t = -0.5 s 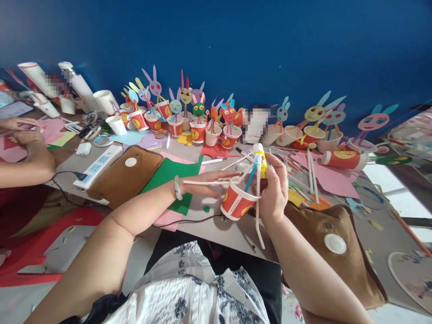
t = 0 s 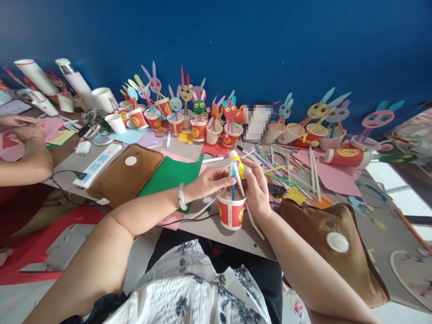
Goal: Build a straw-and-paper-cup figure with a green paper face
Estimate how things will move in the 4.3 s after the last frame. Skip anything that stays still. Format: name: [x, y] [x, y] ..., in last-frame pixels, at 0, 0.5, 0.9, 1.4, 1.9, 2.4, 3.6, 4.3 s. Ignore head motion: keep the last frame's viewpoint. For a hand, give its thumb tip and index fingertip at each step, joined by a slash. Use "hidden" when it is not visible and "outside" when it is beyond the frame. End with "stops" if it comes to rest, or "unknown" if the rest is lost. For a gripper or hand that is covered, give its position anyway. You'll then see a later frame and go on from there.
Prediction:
red paper cup with straws: [232, 212] [222, 208] [223, 223] [223, 223] [221, 222] [217, 223] stops
yellow glue stick: [238, 163] [255, 156] [242, 162] [236, 164] [231, 169] [251, 168] [245, 179] [245, 180]
left hand: [239, 180]/[234, 184] [234, 171]/[228, 180] [244, 189]/[234, 194] [245, 188]/[234, 192] [243, 184]/[234, 191] [241, 189]/[235, 186] [237, 189]/[233, 190] [238, 188]/[232, 191]
right hand: [245, 167]/[239, 162] [255, 163]/[250, 157] [236, 175]/[236, 174] [237, 171]/[237, 178] [238, 171]/[238, 178] [244, 169]/[246, 162] [235, 179]/[236, 175] [236, 179]/[236, 176]

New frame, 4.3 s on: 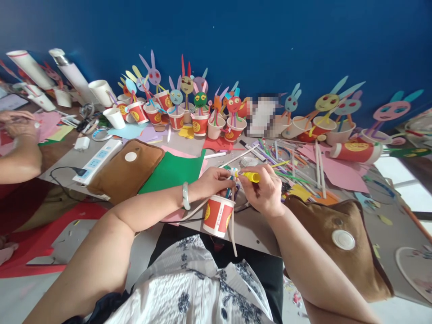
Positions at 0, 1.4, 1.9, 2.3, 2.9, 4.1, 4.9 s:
yellow glue stick: [249, 176] [253, 178] [261, 174] [252, 171] [253, 173] [251, 176] [255, 179]
right hand: [240, 175]/[240, 172] [245, 177]/[244, 172] [252, 172]/[253, 166] [244, 170]/[247, 166] [244, 172]/[245, 168] [241, 174]/[240, 169] [246, 176]/[246, 169]

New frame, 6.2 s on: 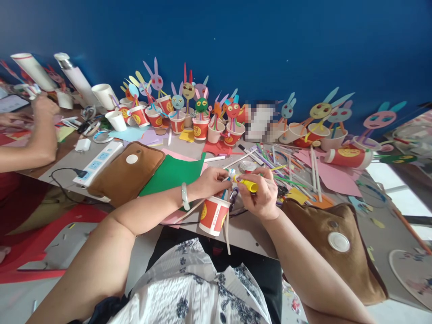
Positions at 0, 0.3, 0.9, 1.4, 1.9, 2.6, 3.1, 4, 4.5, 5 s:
red paper cup with straws: [214, 216] [214, 217] [214, 217] [214, 218] [214, 217] [214, 216] [214, 219] [206, 193] stops
yellow glue stick: [246, 184] [250, 183] [246, 184] [247, 185] [244, 186] [245, 187] [249, 183] [253, 167] [249, 159] [252, 160]
left hand: [236, 186]/[229, 187] [236, 186]/[227, 187] [237, 185]/[227, 187] [237, 187]/[227, 188] [235, 185]/[228, 186] [237, 186]/[227, 187] [238, 187]/[226, 187] [221, 166]/[223, 167] stops
right hand: [239, 181]/[240, 177] [240, 180]/[242, 176] [239, 180]/[239, 175] [237, 181]/[238, 178] [236, 183]/[237, 179] [237, 183]/[237, 178] [240, 180]/[241, 176] [252, 168]/[247, 159] [247, 170]/[242, 160] [252, 171]/[249, 164]

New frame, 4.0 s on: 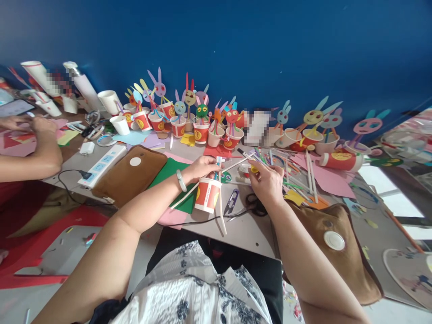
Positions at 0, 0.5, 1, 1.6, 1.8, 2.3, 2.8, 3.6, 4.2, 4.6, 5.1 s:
red paper cup with straws: [207, 194] [207, 195] [206, 193] [201, 186] [202, 186] [203, 185] [212, 208] [215, 220] stops
green paper face: [226, 177] [226, 177] [226, 177] [226, 177] [223, 175] [232, 167] [250, 161] [239, 171] stops
left hand: [222, 169]/[223, 169] [221, 169]/[223, 169] [219, 167]/[223, 168] [218, 161]/[219, 161] [217, 162]/[216, 162] [216, 163]/[214, 163] [233, 181]/[232, 180] [244, 190]/[238, 190] [238, 180]/[236, 193] [237, 178]/[234, 191] [241, 183]/[236, 191]
right hand: [251, 171]/[246, 162] [246, 173]/[242, 163] [251, 173]/[248, 167] [221, 176]/[230, 176] [226, 175]/[231, 172] [238, 167]/[241, 166] [254, 164]/[259, 166] [244, 172]/[249, 168] [242, 174]/[247, 170] [244, 170]/[247, 168] [241, 174]/[243, 169]

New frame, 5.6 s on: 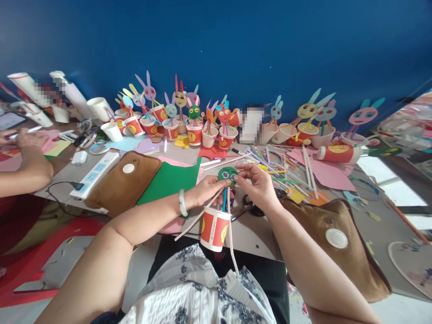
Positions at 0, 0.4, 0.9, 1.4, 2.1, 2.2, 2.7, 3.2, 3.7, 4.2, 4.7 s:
red paper cup with straws: [215, 229] [215, 228] [214, 216] [210, 211] [201, 196] [202, 200] [213, 199] [215, 204] [212, 209] [210, 208] [209, 207]
green paper face: [227, 176] [225, 173] [219, 165] [215, 160] [202, 143] [206, 147] [210, 153] [216, 162] [223, 167] [222, 167] [225, 170]
green paper sheet: [172, 181] [172, 181] [172, 181] [172, 181] [172, 181] [172, 181] [172, 181] [172, 181] [174, 186] [173, 189] [165, 198]
left hand: [236, 178]/[232, 191] [230, 177]/[231, 188] [227, 169]/[224, 178] [220, 164]/[221, 173] [208, 147]/[208, 154] [211, 153]/[212, 158] [218, 159]/[215, 163] [220, 174]/[214, 171] [201, 175]/[201, 166] [194, 174]/[190, 166] [180, 173]/[195, 170]
right hand: [234, 176]/[236, 168] [232, 175]/[234, 168] [222, 188]/[225, 173] [231, 177]/[240, 156] [254, 165]/[260, 159] [254, 165]/[258, 160] [229, 174]/[237, 180] [222, 192]/[231, 188] [225, 196]/[227, 191] stops

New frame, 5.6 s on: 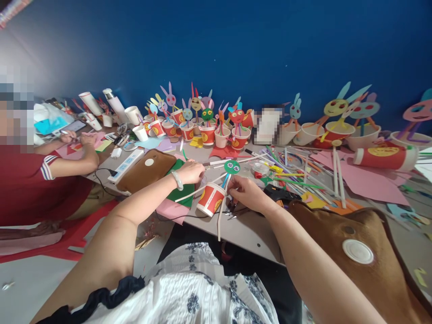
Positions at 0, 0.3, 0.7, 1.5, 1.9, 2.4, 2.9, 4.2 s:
green paper face: [232, 167] [233, 168] [234, 168] hidden hidden [220, 163] [220, 163] hidden
small purple paper cutouts: [202, 176] [203, 171] [204, 173] [232, 169] [241, 169] [247, 163] [248, 159] [244, 164]
left hand: [198, 177]/[199, 181] [198, 172]/[200, 173] [199, 172]/[203, 170] [237, 167]/[235, 162] [246, 166]/[243, 161] [248, 154]/[247, 155] [246, 155]/[243, 157] [245, 160]/[244, 162]
right hand: [232, 192]/[230, 189] [232, 193]/[229, 190] [231, 193]/[229, 191] [229, 184]/[228, 182] [238, 167]/[240, 176] [246, 165]/[245, 173] [253, 162]/[248, 170] [256, 166]/[252, 167]

